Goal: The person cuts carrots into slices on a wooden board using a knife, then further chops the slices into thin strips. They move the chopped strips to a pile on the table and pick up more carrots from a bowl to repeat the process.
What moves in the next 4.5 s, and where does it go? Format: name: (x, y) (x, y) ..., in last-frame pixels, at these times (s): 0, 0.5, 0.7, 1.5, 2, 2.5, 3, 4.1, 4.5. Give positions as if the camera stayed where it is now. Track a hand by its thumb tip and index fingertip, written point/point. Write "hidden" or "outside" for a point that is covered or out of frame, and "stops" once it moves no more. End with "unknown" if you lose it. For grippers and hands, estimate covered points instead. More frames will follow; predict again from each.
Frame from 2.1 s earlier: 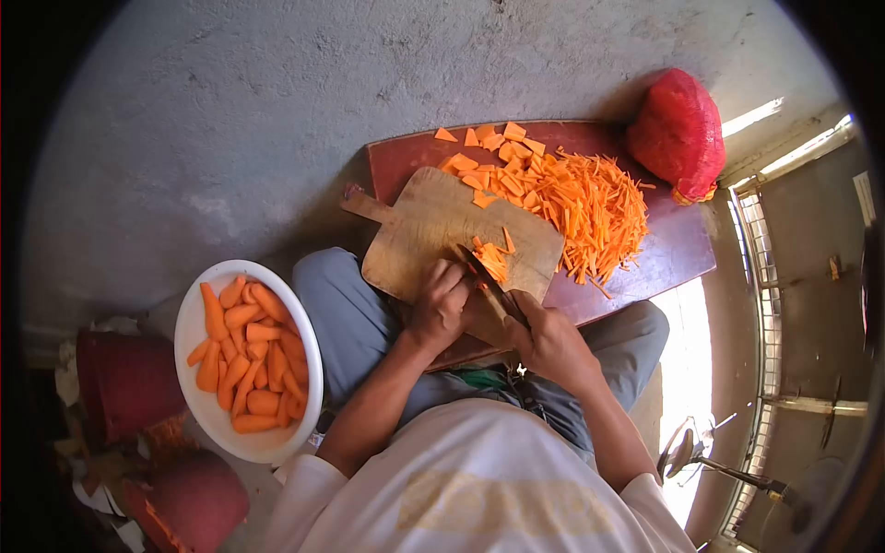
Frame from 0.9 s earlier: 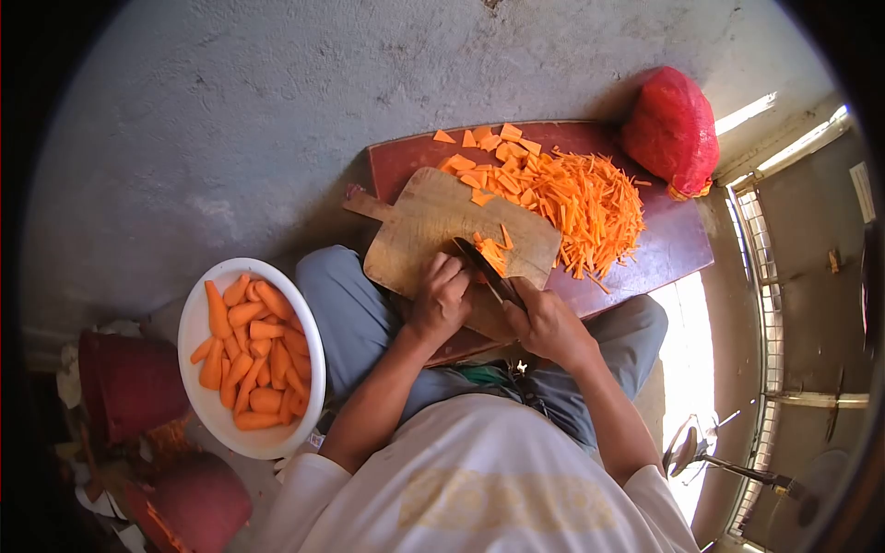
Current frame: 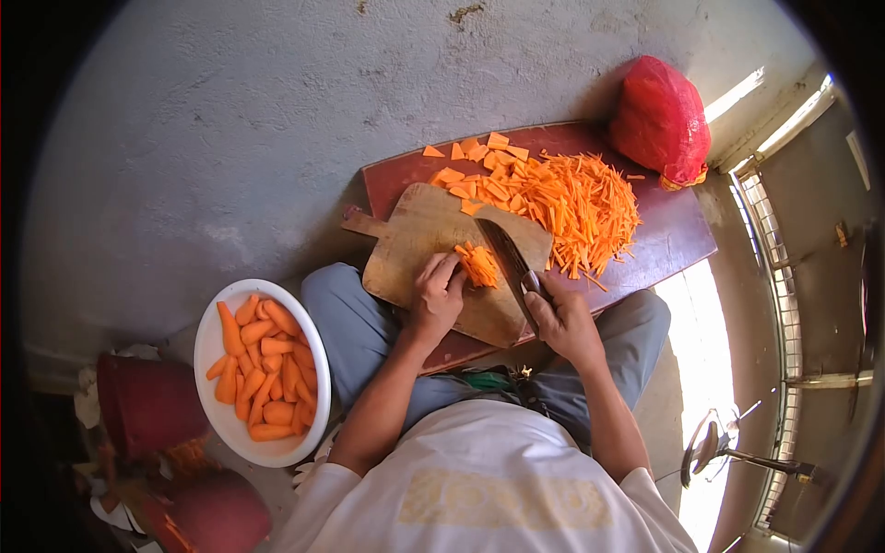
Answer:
dark-bladed kitchen knife: (514, 265) (487, 306) (484, 296) (579, 215) (582, 219) stops
left hand: (460, 273)/(460, 254) (432, 259)/(430, 251) (437, 259)/(435, 252) (494, 230)/(489, 217) (519, 246)/(514, 229) (518, 220)/(509, 172) (495, 198)/(487, 163) (505, 198)/(507, 173) (478, 180)/(477, 162)
right hand: (526, 295)/(527, 287) (513, 332)/(510, 314) (509, 320)/(503, 303) (592, 225)/(593, 236) (594, 235)/(590, 235) (594, 236)/(592, 231) (596, 239)/(594, 231) (600, 238)/(597, 241) (598, 238)/(597, 242)

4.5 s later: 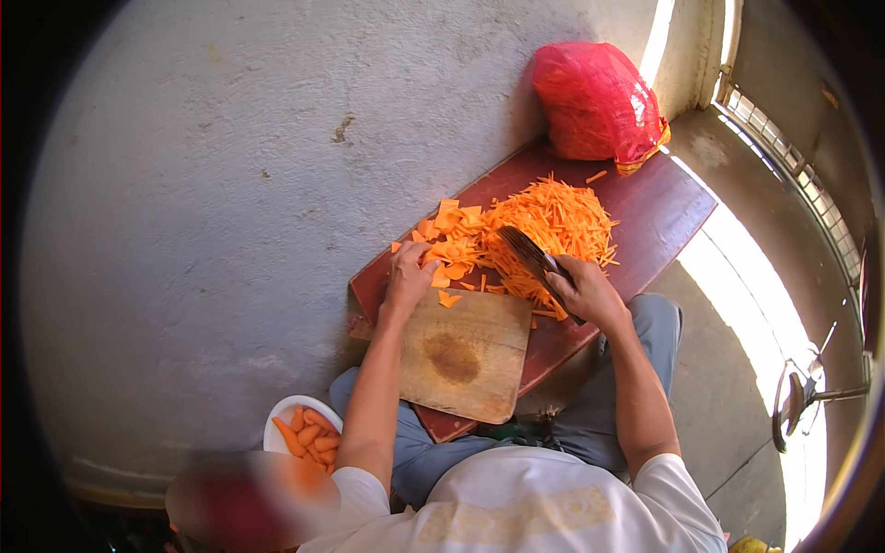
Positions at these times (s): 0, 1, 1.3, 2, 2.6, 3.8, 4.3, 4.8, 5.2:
dark-bladed kitchen knife: (532, 260) (509, 285) (499, 286) (464, 370) (450, 365) (442, 361) (445, 370) (439, 365) (442, 373)
long carrot slice: hidden (414, 259) (450, 321) (448, 357) stops
left hand: (435, 262)/(428, 245) (418, 260)/(414, 247) (443, 320)/(445, 304) (455, 377)/(455, 361) (458, 385)/(460, 359) (453, 383)/(454, 361) (450, 386)/(452, 364) (454, 386)/(450, 368) (454, 389)/(445, 378)
right hand: (550, 275)/(555, 276) (518, 307)/(521, 297) (515, 310)/(515, 294) (488, 403)/(485, 376) (474, 396)/(469, 374) (467, 395)/(463, 374) (468, 403)/(463, 378) stops

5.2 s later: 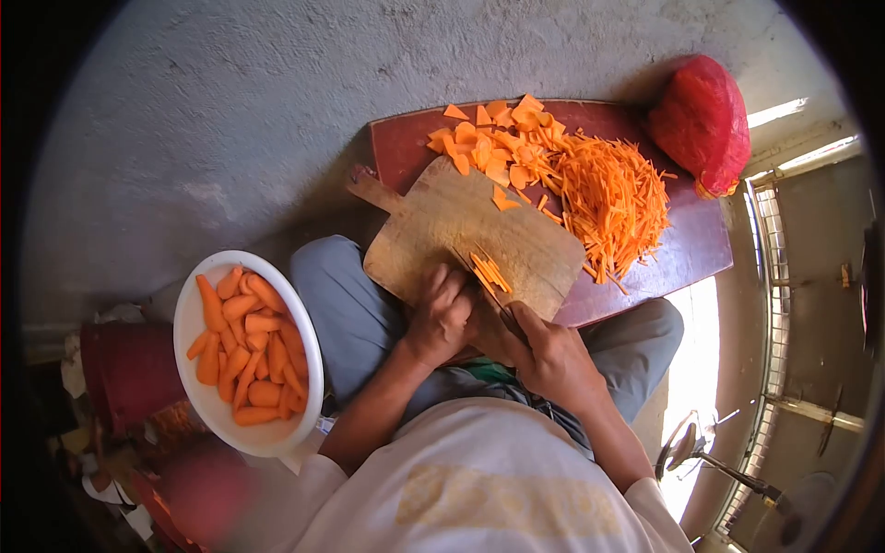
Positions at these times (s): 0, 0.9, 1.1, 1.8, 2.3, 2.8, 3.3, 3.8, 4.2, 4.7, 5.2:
dark-bladed kitchen knife: (489, 294) (490, 300) (574, 251) (589, 226) (593, 228) (592, 227) (566, 259) (524, 291) (527, 296) (524, 305) (515, 296)
flat carrot slice: hidden hidden hidden hidden hidden (512, 209) (518, 242) (491, 288) (491, 271) (495, 275) (498, 276)
left hand: (474, 312)/(472, 295) (448, 285)/(451, 286) (460, 282)/(459, 283) (498, 157)/(507, 146) (500, 145)/(498, 142) (509, 208)/(512, 195) (507, 246)/(510, 225) (482, 295)/(491, 287) (486, 292)/(498, 282) (481, 304)/(477, 298) (477, 301)/(494, 280)
right hand: (508, 342)/(510, 313) (517, 341)/(518, 316) (596, 277)/(595, 279) (600, 256)/(590, 242) (603, 256)/(592, 244) (603, 258)/(591, 246) (574, 293)/(576, 279) (549, 328)/(547, 303) (541, 339)/(543, 314) (536, 367)/(543, 335) (525, 349)/(530, 322)

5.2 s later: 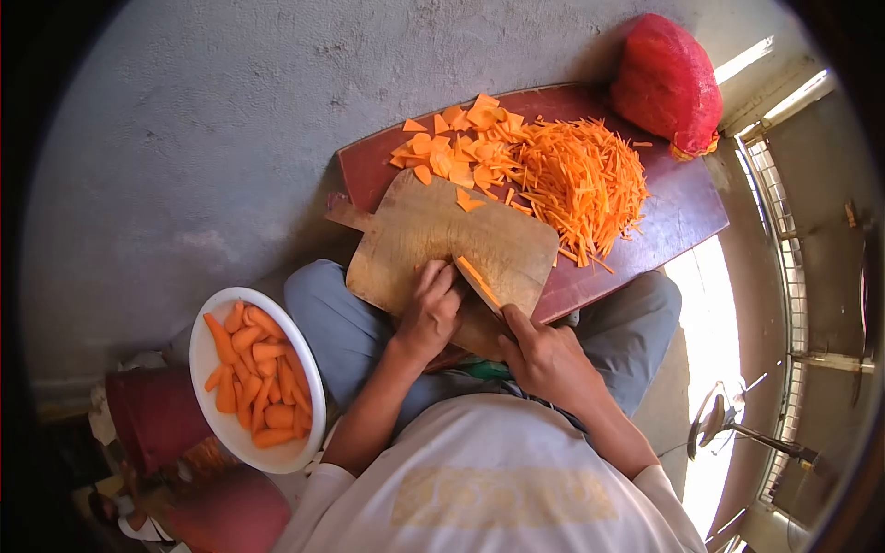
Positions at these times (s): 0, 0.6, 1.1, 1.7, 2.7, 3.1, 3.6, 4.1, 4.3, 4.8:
dark-bladed kitchen knife: (484, 292) (483, 293) (473, 289) (476, 290) (583, 215) (523, 237) (506, 230) (497, 262) (501, 275) (497, 290)
small carrot slice: (467, 200) (467, 200) (467, 200) (467, 200) (467, 200) (470, 217) (466, 229) (464, 255) (466, 266) (461, 270)
left hand: (455, 302)/(467, 280) (452, 298)/(460, 282) (455, 299)/(463, 281) (412, 272)/(411, 259) (452, 227)/(449, 211) (466, 230)/(468, 220) (453, 212)/(456, 193) (460, 264)/(465, 250) (457, 271)/(460, 258) (450, 276)/(454, 254)
right hand: (501, 342)/(503, 315) (499, 335)/(500, 309) (495, 330)/(496, 306) (512, 325)/(512, 302) (596, 234)/(592, 237) (539, 270)/(541, 256) (520, 267)/(520, 248) (515, 298)/(515, 276) (521, 311)/(522, 296) (512, 328)/(512, 306)

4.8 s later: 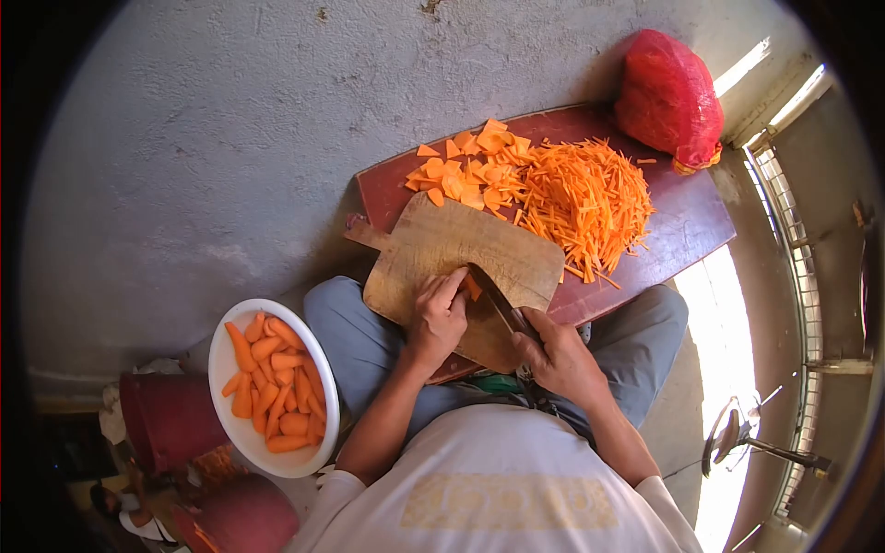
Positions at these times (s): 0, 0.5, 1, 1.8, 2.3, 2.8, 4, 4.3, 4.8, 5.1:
dark-bladed kitchen knife: (503, 304) (493, 306) (482, 295) (473, 287) (480, 292) (568, 230) (507, 295) (482, 290) (493, 292) (495, 314)
left hand: (461, 292)/(464, 271) (462, 297)/(470, 283) (461, 295)/(469, 286) (465, 296)/(468, 284) (450, 294)/(455, 293) (444, 249)/(440, 239) (479, 299)/(473, 278) (478, 314)/(474, 303) (482, 305)/(481, 297) (476, 311)/(486, 290)
right hand: (518, 339)/(518, 319) (512, 347)/(514, 324) (500, 332)/(504, 314) (493, 325)/(497, 305) (498, 328)/(501, 313) (584, 253)/(575, 242) (526, 328)/(525, 308) (501, 322)/(499, 300) (510, 328)/(512, 306) (511, 360)/(515, 333)

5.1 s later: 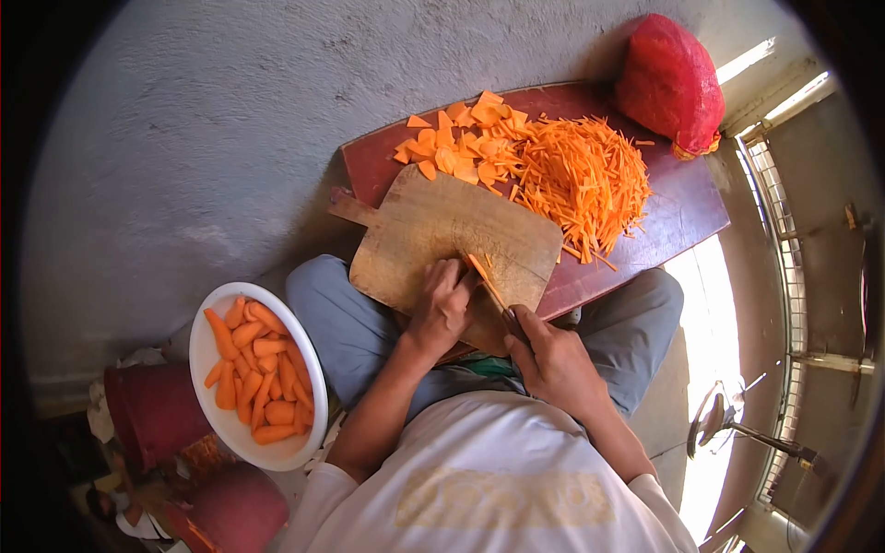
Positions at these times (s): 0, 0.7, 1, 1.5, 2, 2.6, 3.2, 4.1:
dark-bladed kitchen knife: (494, 296) (481, 273) (477, 274) (484, 287) (481, 294) (478, 282) (476, 301) (557, 207)
left hand: (471, 292)/(481, 269) (473, 291)/(480, 269) (469, 288)/(477, 271) (465, 294)/(478, 272) (465, 293)/(473, 274) (465, 293)/(467, 280) (440, 278)/(444, 275) (481, 116)/(478, 100)
right hand: (511, 345)/(514, 316) (498, 324)/(502, 303) (495, 326)/(499, 303) (501, 337)/(508, 314) (494, 336)/(500, 315) (492, 322)/(496, 300) (502, 335)/(504, 318) (575, 231)/(561, 233)

